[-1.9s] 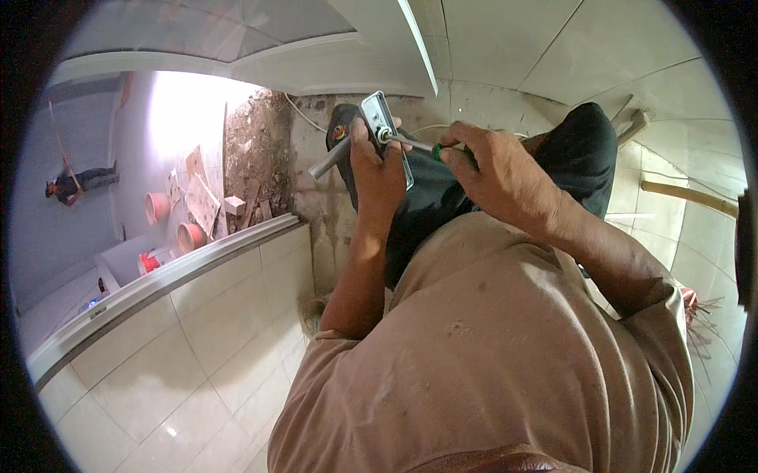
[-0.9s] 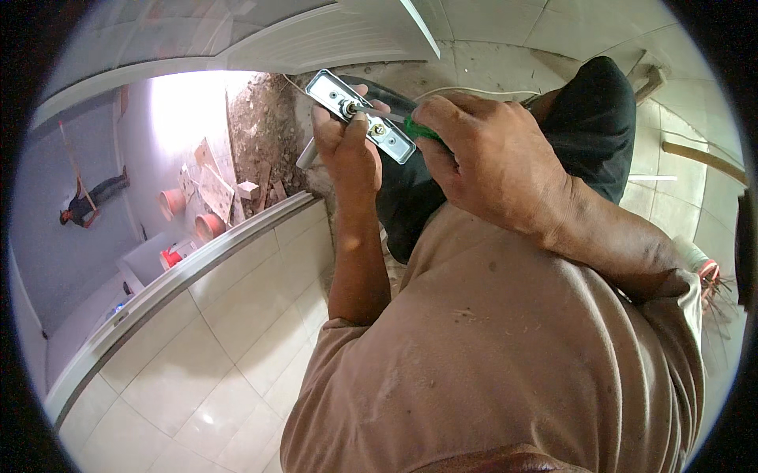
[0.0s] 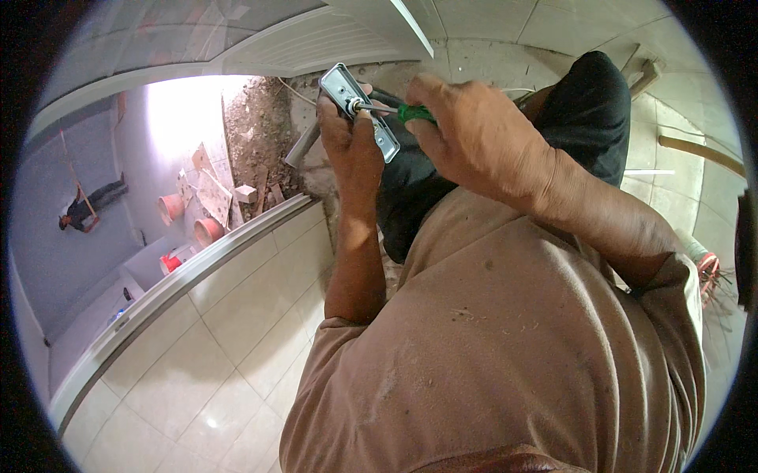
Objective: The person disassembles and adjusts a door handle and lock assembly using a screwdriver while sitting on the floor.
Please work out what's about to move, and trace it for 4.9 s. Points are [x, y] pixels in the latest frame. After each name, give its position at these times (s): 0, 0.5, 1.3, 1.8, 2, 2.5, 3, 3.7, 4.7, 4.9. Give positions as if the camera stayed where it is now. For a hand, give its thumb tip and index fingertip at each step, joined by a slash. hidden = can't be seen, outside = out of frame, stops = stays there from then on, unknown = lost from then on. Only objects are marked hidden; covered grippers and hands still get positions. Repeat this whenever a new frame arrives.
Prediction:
silver lever door handle with backplate: [360, 111] [148, 168] [243, 172] [157, 342] hidden [456, 20] [474, 55] [485, 84] stops
green-handled screwdriver: [404, 112] [411, 121] [414, 114] [463, 86] [455, 80] [477, 65] [478, 60] [478, 56] [496, 78] [500, 77]
left hand: [372, 110]/[356, 89] [361, 104]/[365, 89] [368, 105]/[367, 88] [360, 104]/[390, 79] [369, 92]/[407, 73] [335, 120]/[316, 108] [300, 137]/[297, 135] [185, 65]/[187, 56] unknown
right hand: [424, 125]/[417, 102] [423, 130]/[424, 109] [428, 122]/[433, 105] [429, 105]/[429, 75] [426, 105]/[421, 77] [477, 72]/[480, 67] [493, 84]/[496, 82] [477, 69]/[481, 66] [483, 86]/[487, 84] [487, 83]/[490, 82]

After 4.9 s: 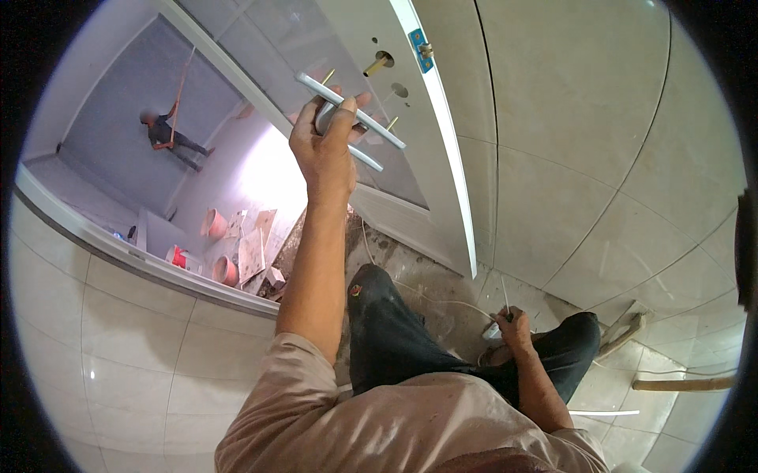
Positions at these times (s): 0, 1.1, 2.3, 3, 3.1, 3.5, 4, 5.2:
silver lever door handle with brass posts: [352, 111] [362, 276] [399, 327] stops
green-handled screwdriver: [509, 315] [489, 324] [431, 331] stops
left hand: [347, 101]/[341, 90] [342, 266]/[390, 244] [392, 295]/[418, 308] [397, 305]/[421, 312] stops
right hand: [498, 316]/[501, 316] [482, 330]/[486, 313] [438, 337]/[439, 328] [439, 331]/[440, 328] [439, 335]/[441, 332] [439, 333]/[438, 326] stops

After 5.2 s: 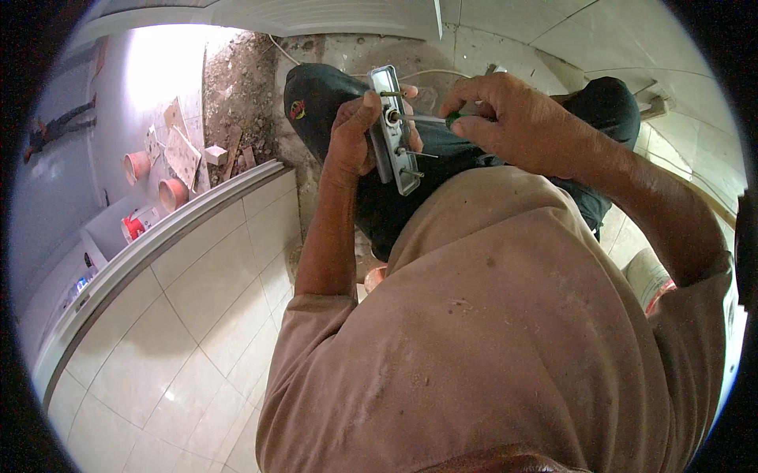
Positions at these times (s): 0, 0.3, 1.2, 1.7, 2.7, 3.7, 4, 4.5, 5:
silver lever door handle with brass posts: [394, 130] [397, 128] [409, 135] [403, 131] [398, 169] [387, 149] [381, 149] [387, 140] [319, 146]
green-handled screwdriver: [451, 119] [445, 120] [465, 136] [458, 132] [455, 171] [440, 146] [432, 145] [436, 119] [485, 121]
left hand: [367, 90]/[412, 94] [373, 92]/[410, 94] [387, 95]/[422, 101] [387, 91]/[423, 101] [391, 125]/[416, 142] [379, 104]/[405, 125] [371, 104]/[397, 126] [367, 94]/[402, 113] [239, 137]/[306, 88]
right hand: [459, 125]/[446, 113] [467, 135]/[454, 119] [466, 127]/[454, 141] [468, 139]/[441, 122] [455, 170]/[441, 171] [437, 155]/[431, 146] [430, 151]/[412, 139] [455, 130]/[421, 114] [479, 141]/[480, 125]

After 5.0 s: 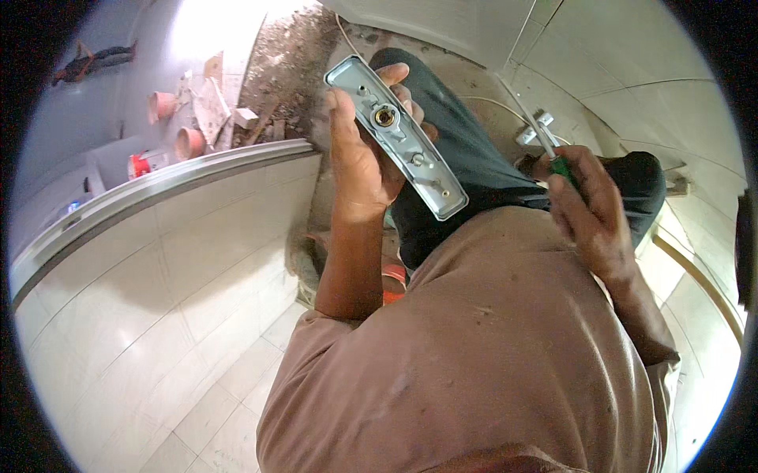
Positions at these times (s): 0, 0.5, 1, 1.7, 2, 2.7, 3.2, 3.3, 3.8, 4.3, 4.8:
silver lever door handle with brass posts: [397, 135] [434, 128] [434, 135] [447, 110] [462, 96] [420, 144] [405, 150] [409, 149] [423, 149] [441, 152] [444, 152]
green-handled screwdriver: [557, 163] [542, 150] [539, 150] [521, 170] [529, 161] [528, 171] [534, 198] [530, 196] [517, 183] [506, 166] [499, 159]
left hand: [320, 96]/[399, 75] [330, 103]/[391, 52] [382, 101]/[403, 85] [317, 91]/[434, 56] [322, 86]/[452, 45] [389, 83]/[428, 94] [375, 74]/[406, 100] [380, 73]/[407, 104] [398, 72]/[424, 106] [429, 84]/[447, 134] [436, 84]/[455, 132]
right hand: [549, 180]/[549, 165] [504, 187]/[522, 145] [508, 181]/[507, 165] [496, 207]/[481, 181] [503, 195]/[488, 174] [529, 192]/[521, 155] [551, 225]/[546, 191] [546, 225]/[543, 189] [532, 211]/[528, 183] [523, 190]/[517, 165] [529, 187]/[514, 155]

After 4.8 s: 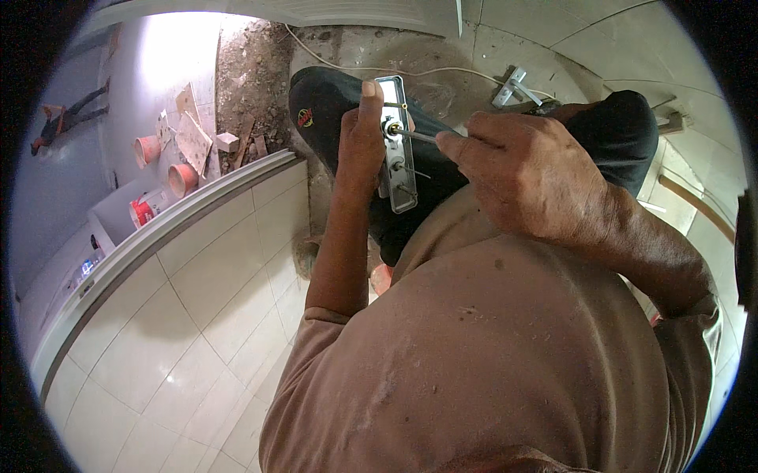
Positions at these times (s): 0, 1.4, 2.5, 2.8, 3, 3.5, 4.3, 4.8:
silver lever door handle with brass posts: [396, 143] [419, 153] [429, 141] [428, 138] [431, 137] [436, 142] [440, 127] [438, 123]
green-handled screwdriver: [441, 142] [463, 150] [472, 157] [474, 156] [479, 158] [467, 142] [456, 138] [467, 140]
left hand: [368, 79]/[405, 119] [402, 97]/[434, 125] [414, 95]/[453, 103] [411, 92]/[447, 121] [414, 91]/[451, 115] [421, 87]/[457, 112] [420, 83]/[459, 95] [417, 78]/[459, 88]
right hand: [481, 164]/[456, 134] [477, 158]/[467, 133] [456, 150]/[474, 160] [456, 150]/[478, 157] [468, 156]/[480, 150] [451, 136]/[476, 140] [439, 144]/[461, 136] [468, 150]/[460, 126]

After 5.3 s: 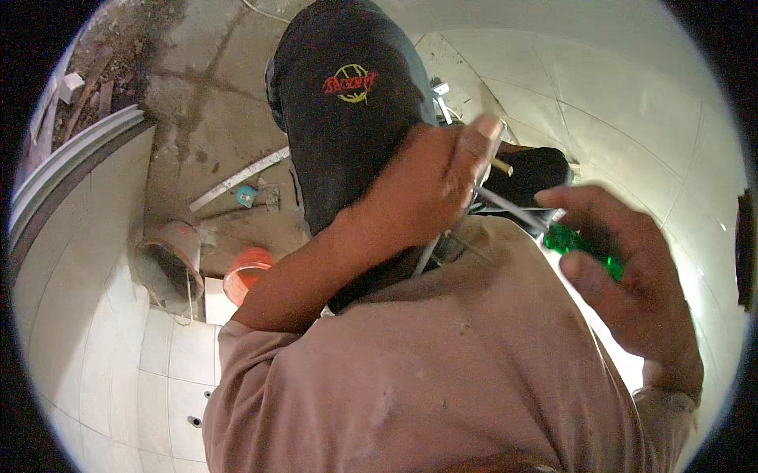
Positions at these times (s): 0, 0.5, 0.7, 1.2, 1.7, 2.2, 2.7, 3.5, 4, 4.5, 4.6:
silver lever door handle with brass posts: [468, 195] [436, 159] [419, 153] [409, 147] [408, 144] [415, 146] [422, 156] [488, 190] [515, 191] [521, 201] [527, 208]
green-handled screwdriver: [553, 235] [567, 227] [562, 232] [571, 232] [574, 238] [559, 236] [574, 224] [593, 204] [584, 186] [594, 207] [592, 203]
left hand: [491, 129]/[466, 169] [428, 69]/[445, 85] [409, 62]/[443, 78] [391, 58]/[425, 74] [382, 55]/[426, 79] [394, 64]/[432, 94] [417, 81]/[432, 100] [545, 137]/[495, 128] [589, 160]/[514, 129] [594, 162]/[528, 144] [595, 172]/[534, 152]
right hand: [562, 262]/[552, 203] [589, 215]/[629, 193] [570, 216]/[630, 193] [570, 212]/[631, 207] [568, 223]/[626, 215] [551, 236]/[616, 200] [585, 225]/[630, 189] [628, 216]/[630, 165] [601, 198]/[607, 161] [616, 208]/[620, 176] [607, 193]/[610, 173]

